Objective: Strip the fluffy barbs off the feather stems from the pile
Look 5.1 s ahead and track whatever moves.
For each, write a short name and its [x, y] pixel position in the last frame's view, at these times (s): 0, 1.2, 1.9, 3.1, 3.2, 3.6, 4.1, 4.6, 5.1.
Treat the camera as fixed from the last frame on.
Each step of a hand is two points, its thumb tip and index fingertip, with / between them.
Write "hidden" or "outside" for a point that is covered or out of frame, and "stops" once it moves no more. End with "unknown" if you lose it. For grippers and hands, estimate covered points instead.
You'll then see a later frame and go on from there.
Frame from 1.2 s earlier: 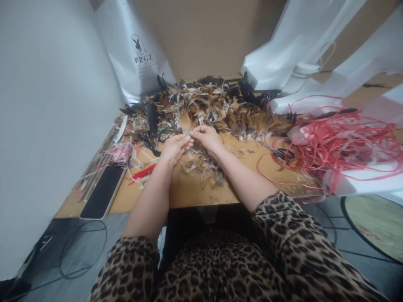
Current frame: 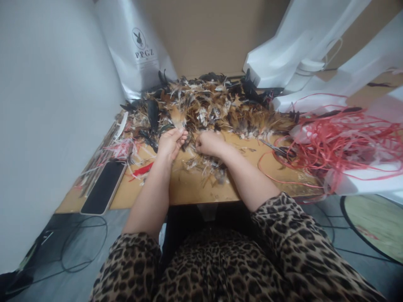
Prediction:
bunch of brown feathers: [178, 119] [180, 121] [183, 122] [187, 121] [187, 120] [178, 118] [180, 119] [185, 123] [183, 119]
brown feather: hidden [192, 133] [193, 122] hidden hidden hidden hidden hidden hidden
brown feather: hidden hidden hidden hidden hidden hidden hidden [194, 123] [197, 115]
left hand: [184, 129]/[184, 130] [187, 132]/[187, 131] [189, 133]/[189, 132] [193, 135]/[193, 136] [193, 134]/[193, 136] [184, 129]/[184, 130] [186, 132]/[186, 131] [190, 136]/[190, 135] [189, 132]/[190, 132]
right hand: [198, 148]/[199, 149] [192, 134]/[195, 137] [192, 128]/[194, 130] [191, 128]/[197, 132] [191, 128]/[196, 132] [199, 137]/[199, 138] [201, 134]/[198, 134] [202, 123]/[197, 122] [200, 120]/[200, 122]

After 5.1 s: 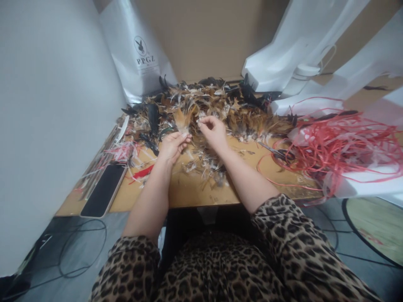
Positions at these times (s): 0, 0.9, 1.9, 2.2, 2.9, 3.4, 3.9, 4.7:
brown feather: hidden hidden hidden [193, 138] [194, 125] hidden hidden hidden
right hand: [199, 124]/[199, 125] [191, 130]/[194, 132] [195, 143]/[196, 144] [196, 141]/[197, 143] [195, 127]/[196, 129] [191, 130]/[195, 133] [190, 131]/[196, 135] [190, 134]/[192, 135]

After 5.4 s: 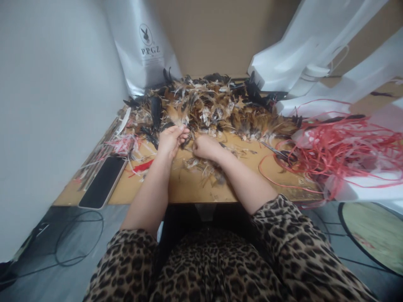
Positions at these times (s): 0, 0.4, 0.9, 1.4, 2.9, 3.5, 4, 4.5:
bunch of brown feathers: [177, 116] [181, 117] [185, 120] [187, 121] [191, 121] [192, 121] [177, 115] [175, 114]
left hand: [185, 127]/[186, 127] [188, 129]/[189, 129] [192, 133]/[193, 131] [191, 133]/[192, 131] [198, 135]/[196, 138] [198, 137]/[198, 138] [186, 126]/[186, 128] [184, 126]/[184, 127]
right hand: [196, 149]/[196, 149] [202, 128]/[203, 128] [198, 127]/[200, 129] [197, 129]/[198, 129] [195, 128]/[198, 131] [195, 128]/[199, 130] [201, 130]/[201, 132] [204, 138]/[205, 141]

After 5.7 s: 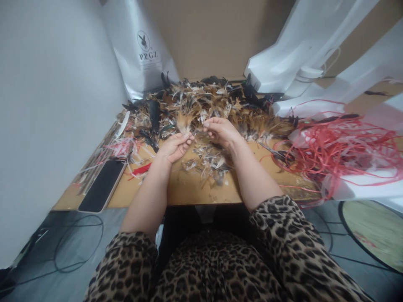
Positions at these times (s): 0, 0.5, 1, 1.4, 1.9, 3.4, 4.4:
brown feather: [201, 118] [193, 125] [204, 118] [203, 118] [200, 118] hidden hidden
right hand: [203, 126]/[205, 125] [193, 137]/[192, 134] [206, 121]/[207, 121] [206, 119]/[207, 120] [202, 122]/[203, 124] [198, 126]/[199, 127] [195, 128]/[196, 131]

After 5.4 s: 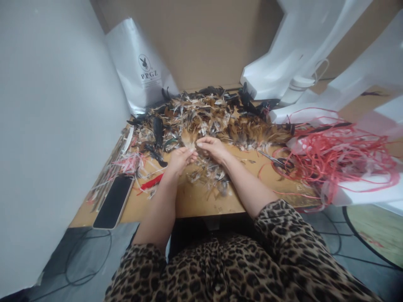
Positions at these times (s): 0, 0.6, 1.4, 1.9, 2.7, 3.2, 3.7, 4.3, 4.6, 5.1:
bunch of brown feathers: [190, 138] [192, 138] [173, 134] [172, 134] [173, 134] [192, 141] [191, 141] [189, 139] [188, 140] [192, 143]
left hand: [195, 150]/[195, 151] [198, 151]/[198, 152] [181, 142]/[182, 143] [181, 142]/[182, 143] [182, 143]/[183, 143] [197, 153]/[199, 153] [196, 152]/[198, 153] [195, 150]/[197, 149] [193, 150]/[194, 148] [195, 153]/[197, 152]
right hand: [198, 145]/[197, 143] [196, 146]/[200, 147] [211, 142]/[211, 143] [214, 152]/[214, 154] [216, 155]/[214, 155] [211, 150]/[210, 149] [208, 143]/[208, 142] [197, 145]/[198, 147] [197, 145]/[198, 145] [197, 149]/[197, 147]

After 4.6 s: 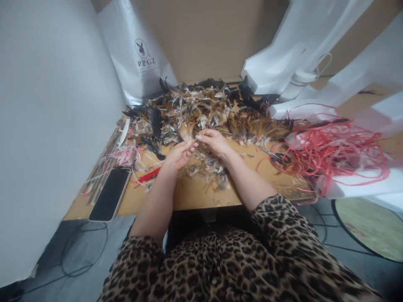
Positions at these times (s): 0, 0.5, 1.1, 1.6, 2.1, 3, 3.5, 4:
bunch of brown feathers: [187, 133] [191, 135] [188, 130] [190, 133] [189, 131] [169, 125] [168, 126] [171, 128]
left hand: [192, 143]/[194, 141] [194, 146]/[196, 145] [195, 141]/[195, 145] [195, 144]/[196, 143] [196, 143]/[195, 146] [180, 135]/[181, 136] [178, 134]/[178, 134] [181, 136]/[182, 136]
right hand: [197, 137]/[198, 137] [197, 142]/[197, 140] [196, 139]/[196, 139] [196, 138]/[197, 139] [195, 139]/[196, 140] [196, 141]/[194, 139] [190, 146]/[186, 144] [196, 126]/[201, 130]

